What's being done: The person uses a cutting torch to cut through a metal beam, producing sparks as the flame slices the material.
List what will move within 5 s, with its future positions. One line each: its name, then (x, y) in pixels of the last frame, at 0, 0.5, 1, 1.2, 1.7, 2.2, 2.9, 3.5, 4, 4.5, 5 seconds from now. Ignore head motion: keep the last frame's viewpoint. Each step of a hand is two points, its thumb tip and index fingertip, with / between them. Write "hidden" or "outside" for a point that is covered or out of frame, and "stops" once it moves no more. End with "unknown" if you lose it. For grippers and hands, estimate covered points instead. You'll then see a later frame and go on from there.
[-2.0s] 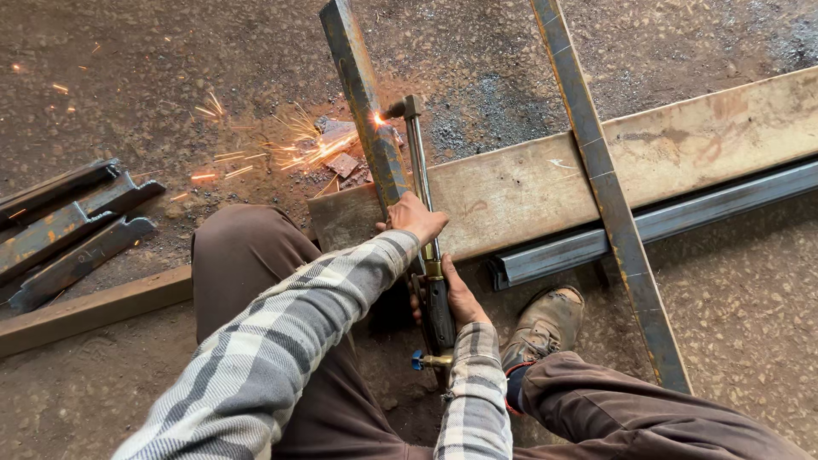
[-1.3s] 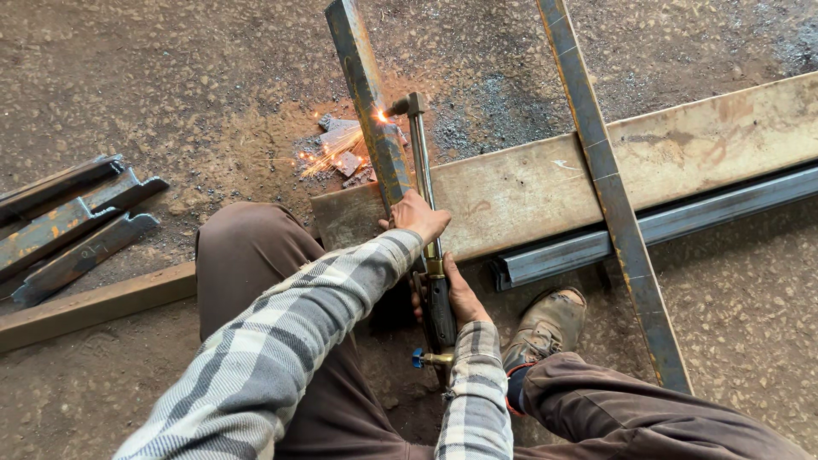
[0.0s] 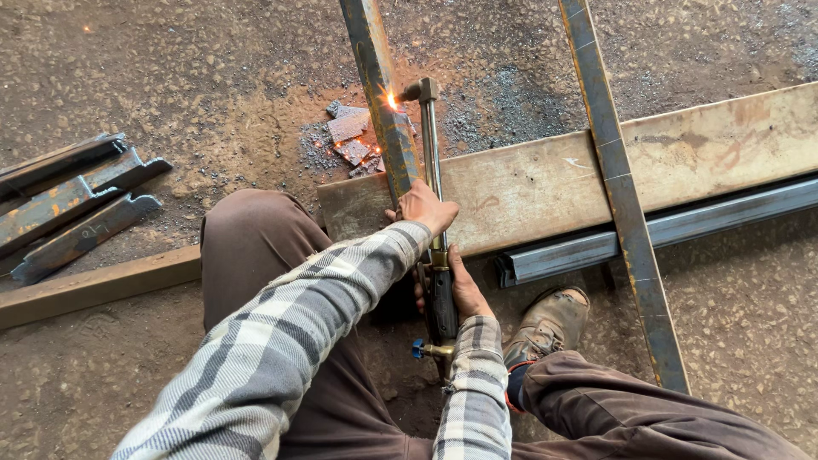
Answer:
gas cutting torch: (438, 238) (438, 237) (438, 237) (437, 236) (438, 235) (437, 234) (436, 233) (436, 231) (436, 229) (438, 230) (419, 221)
left hand: (448, 210)/(423, 196) (448, 208)/(423, 195) (447, 207)/(416, 187) (446, 206)/(418, 189) (448, 204)/(422, 190) (447, 202)/(419, 188) (445, 202)/(416, 186) (447, 199)/(419, 185) (444, 199)/(418, 185) (446, 197)/(419, 186) (415, 175)/(413, 182)
right hand: (457, 244)/(417, 273) (457, 244)/(418, 273) (457, 243)/(418, 272) (457, 243)/(418, 272) (457, 240)/(418, 269) (455, 238)/(419, 267) (454, 237)/(418, 266) (455, 236)/(420, 264) (454, 236)/(420, 264) (456, 234)/(420, 265) (434, 235)/(423, 268)

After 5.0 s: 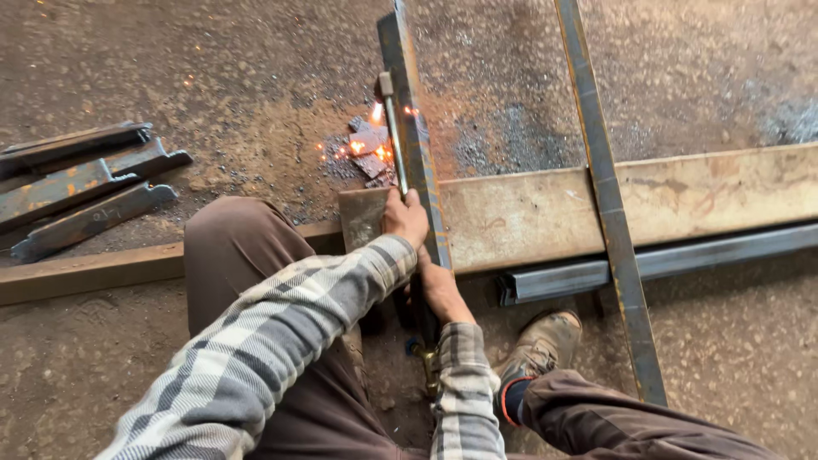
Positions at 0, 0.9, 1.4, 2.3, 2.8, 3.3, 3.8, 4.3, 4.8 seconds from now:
left hand: (410, 191)/(406, 197) (409, 196)/(390, 195) (416, 195)/(388, 194) (418, 196)/(397, 197) (417, 197)/(393, 198) (418, 196)/(386, 194) stops
right hand: (423, 250)/(409, 282) (401, 263)/(421, 269) (403, 264)/(421, 271) (403, 263)/(420, 265) stops

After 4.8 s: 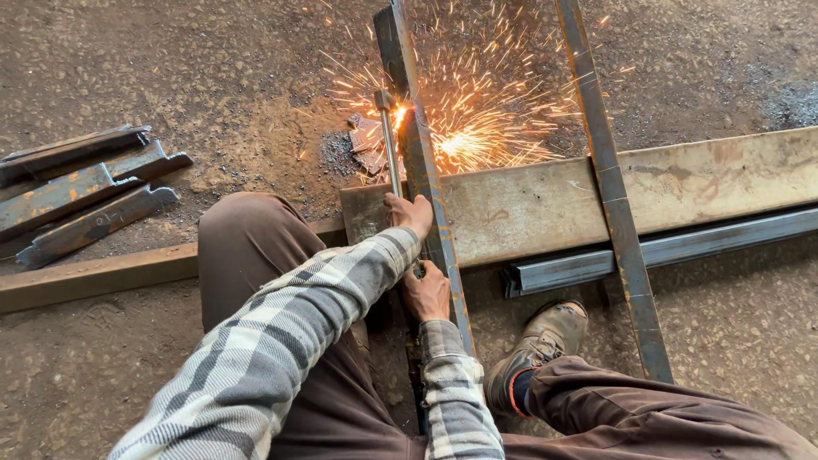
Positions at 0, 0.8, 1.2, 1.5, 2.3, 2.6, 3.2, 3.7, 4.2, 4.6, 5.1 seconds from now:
gas cutting torch: (412, 243) (410, 243) (409, 243) (410, 242) (409, 241) (410, 241) (408, 241) (408, 242) (407, 241) (405, 242) (467, 249)
left hand: (418, 198)/(386, 198) (418, 198)/(381, 196) (418, 199)/(382, 196) (418, 200)/(381, 197) (418, 199)/(381, 198) (418, 199)/(381, 198) (418, 199)/(380, 197) (416, 199)/(379, 197) (416, 200)/(380, 198) (419, 194)/(382, 193) (480, 206)/(462, 209)
right hand: (405, 264)/(420, 264) (404, 264)/(418, 269) (404, 265)/(417, 271) (404, 265)/(417, 271) (402, 263)/(417, 269) (403, 265)/(418, 267) (403, 264)/(416, 268) (404, 265)/(415, 272) (403, 265)/(412, 268) (405, 265)/(409, 265) (487, 253)/(445, 276)

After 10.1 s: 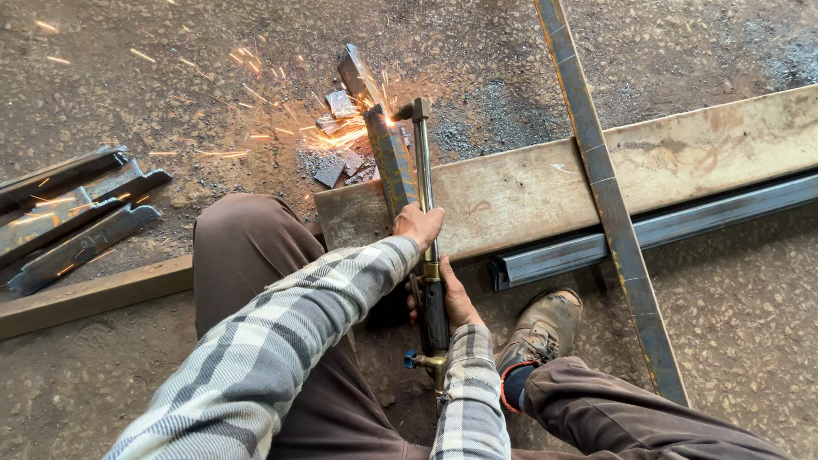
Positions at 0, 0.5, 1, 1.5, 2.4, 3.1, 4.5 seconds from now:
left hand: (437, 212)/(423, 211) (438, 211)/(424, 212) (435, 214)/(424, 214) (436, 217)/(427, 219) (439, 219)/(427, 223) (439, 223)/(432, 231) (444, 224)/(431, 232)

